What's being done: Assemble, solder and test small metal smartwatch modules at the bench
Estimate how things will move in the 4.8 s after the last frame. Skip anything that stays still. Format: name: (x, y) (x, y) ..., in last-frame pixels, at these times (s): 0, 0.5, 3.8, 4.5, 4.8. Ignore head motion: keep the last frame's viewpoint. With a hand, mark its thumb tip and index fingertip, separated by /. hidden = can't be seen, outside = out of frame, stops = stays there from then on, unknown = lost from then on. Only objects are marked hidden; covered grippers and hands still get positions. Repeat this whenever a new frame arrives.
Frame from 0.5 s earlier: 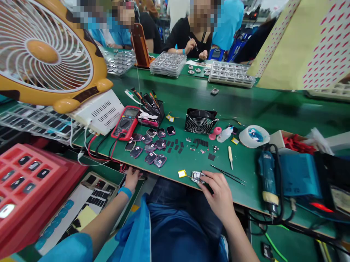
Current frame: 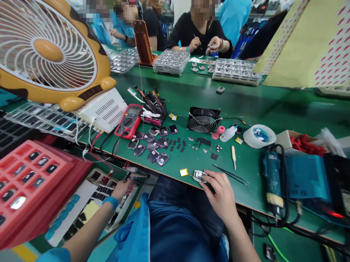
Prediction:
red multimeter probe: hidden hidden (178, 207) (162, 172) (178, 173)
black multimeter probe: hidden hidden (184, 202) (232, 202) (231, 200)

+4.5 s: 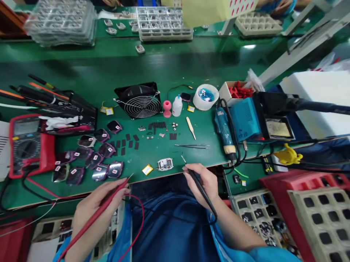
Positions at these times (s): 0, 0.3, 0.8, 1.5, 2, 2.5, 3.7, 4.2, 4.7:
red multimeter probe: (112, 196) (131, 187) (137, 180) (140, 183) (142, 185) (142, 184) (148, 187) (150, 186) (148, 184)
black multimeter probe: (197, 182) (195, 182) (191, 172) (189, 169) (189, 169) (187, 171) (182, 179) (183, 180) (183, 174)
left hand: (124, 187)/(126, 180) (148, 179)/(151, 175) (155, 173)/(155, 173) (157, 172)/(157, 174) (158, 173)/(159, 175) (158, 172)/(159, 175) (157, 177)/(159, 179) (157, 177)/(159, 180) unknown
right hand: (187, 174)/(183, 167) (177, 177)/(173, 174) (176, 172)/(173, 171) (172, 169)/(172, 171) (172, 169)/(173, 172) (172, 170)/(172, 174) (168, 178)/(166, 179) (168, 179)/(165, 179) (170, 174)/(169, 180)

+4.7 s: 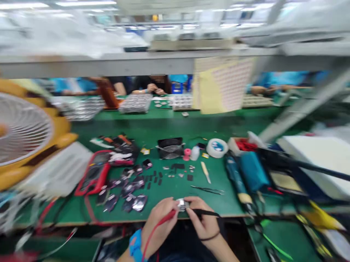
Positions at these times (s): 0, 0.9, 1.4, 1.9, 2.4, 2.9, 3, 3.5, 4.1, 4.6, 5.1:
red multimeter probe: (171, 218) (171, 209) (160, 249) hidden hidden hidden hidden hidden hidden hidden hidden
black multimeter probe: (202, 212) (200, 202) (174, 247) hidden hidden hidden hidden hidden hidden hidden hidden
right hand: (191, 210)/(190, 216) (186, 203)/(189, 203) (162, 250)/(163, 243) (187, 210)/(186, 206) (186, 212)/(188, 207) (187, 206)/(185, 203) (187, 207)/(184, 206) (191, 211)/(184, 206) (186, 213)/(178, 210) (187, 215)/(180, 213) (212, 190)/(213, 195)

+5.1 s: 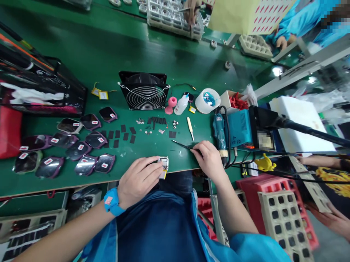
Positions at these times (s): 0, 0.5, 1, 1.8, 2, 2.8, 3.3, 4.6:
black tweezers: (186, 146) (199, 135) (198, 134) (200, 139) (186, 158) (187, 156) (186, 158) (185, 163)
small black adhesive pad: (174, 135) (174, 135) (174, 135) (177, 140) (161, 169) (164, 161) (165, 161) (160, 161)
right hand: (192, 148)/(193, 152) (187, 133)/(190, 134) (185, 131)/(187, 131) (192, 139)/(192, 139) (180, 158)/(179, 158) (175, 155)/(174, 157) (174, 158)/(173, 159) (172, 163)/(169, 164)

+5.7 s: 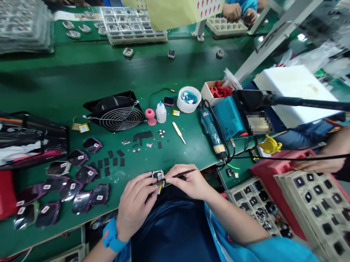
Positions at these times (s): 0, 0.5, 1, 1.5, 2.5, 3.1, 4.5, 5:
metal smartwatch module with yellow battery: (158, 177) (157, 180) (157, 180) (157, 181) (156, 181) (159, 189) (152, 181) (153, 179)
black tweezers: (180, 174) (178, 173) (179, 172) (182, 155) (186, 156) stops
left hand: (153, 189)/(156, 191) (153, 190)/(156, 192) (153, 189)/(156, 191) (155, 190)/(157, 188) (159, 184)/(157, 176) (159, 191)/(156, 181) (152, 187)/(158, 181) (152, 185)/(160, 179)
right hand: (164, 181)/(163, 183) (163, 177)/(161, 179) (163, 176)/(160, 178) (173, 159)/(179, 167) (158, 181)/(161, 185) (161, 192)/(161, 180) (160, 185)/(155, 184) (160, 184)/(156, 183)

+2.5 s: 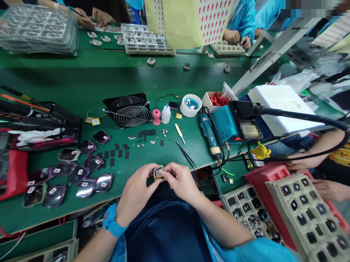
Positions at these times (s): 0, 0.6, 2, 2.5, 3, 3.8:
metal smartwatch module with yellow battery: (158, 172) (160, 178) (155, 172) (155, 171) (162, 178) (170, 196)
left hand: (161, 175)/(159, 169) (162, 177)/(158, 172) (154, 177)/(160, 172) (154, 176)/(161, 171) (160, 179)/(157, 173) (172, 198)/(169, 200)
right hand: (160, 172)/(162, 177) (162, 180)/(162, 172) (161, 177)/(156, 175) (161, 176)/(157, 175) (168, 180)/(163, 176) (170, 203)/(178, 202)

